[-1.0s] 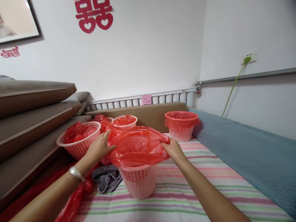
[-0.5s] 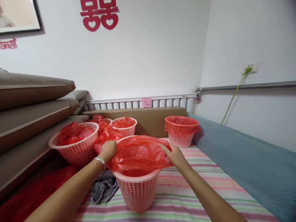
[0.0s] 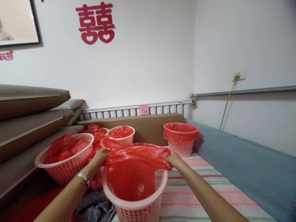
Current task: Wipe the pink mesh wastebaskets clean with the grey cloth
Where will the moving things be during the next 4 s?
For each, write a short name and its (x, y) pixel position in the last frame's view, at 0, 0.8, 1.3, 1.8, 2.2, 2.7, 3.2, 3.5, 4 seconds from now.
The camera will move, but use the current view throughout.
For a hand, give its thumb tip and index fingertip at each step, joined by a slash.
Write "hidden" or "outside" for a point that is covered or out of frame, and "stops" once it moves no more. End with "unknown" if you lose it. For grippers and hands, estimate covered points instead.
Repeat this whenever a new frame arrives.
pink mesh wastebasket: (136, 194) (137, 186) (139, 185) (138, 193) (137, 202) stops
thin red plastic bag: (135, 166) (137, 166) (134, 168) (134, 169) (134, 171) (134, 175) (134, 176) (136, 178) (136, 179)
left hand: (114, 154)/(111, 151) (111, 157)/(115, 147) (112, 161)/(113, 158) unknown
right hand: (164, 156)/(160, 149) (150, 142)/(145, 142) (147, 145)/(143, 146) unknown

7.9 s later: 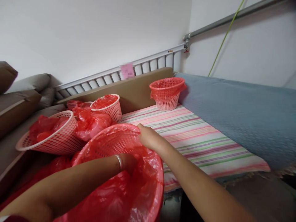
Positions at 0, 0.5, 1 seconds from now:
pink mesh wastebasket: (118, 179) (119, 175) (123, 168)
thin red plastic bag: (123, 179) (124, 174) (124, 167)

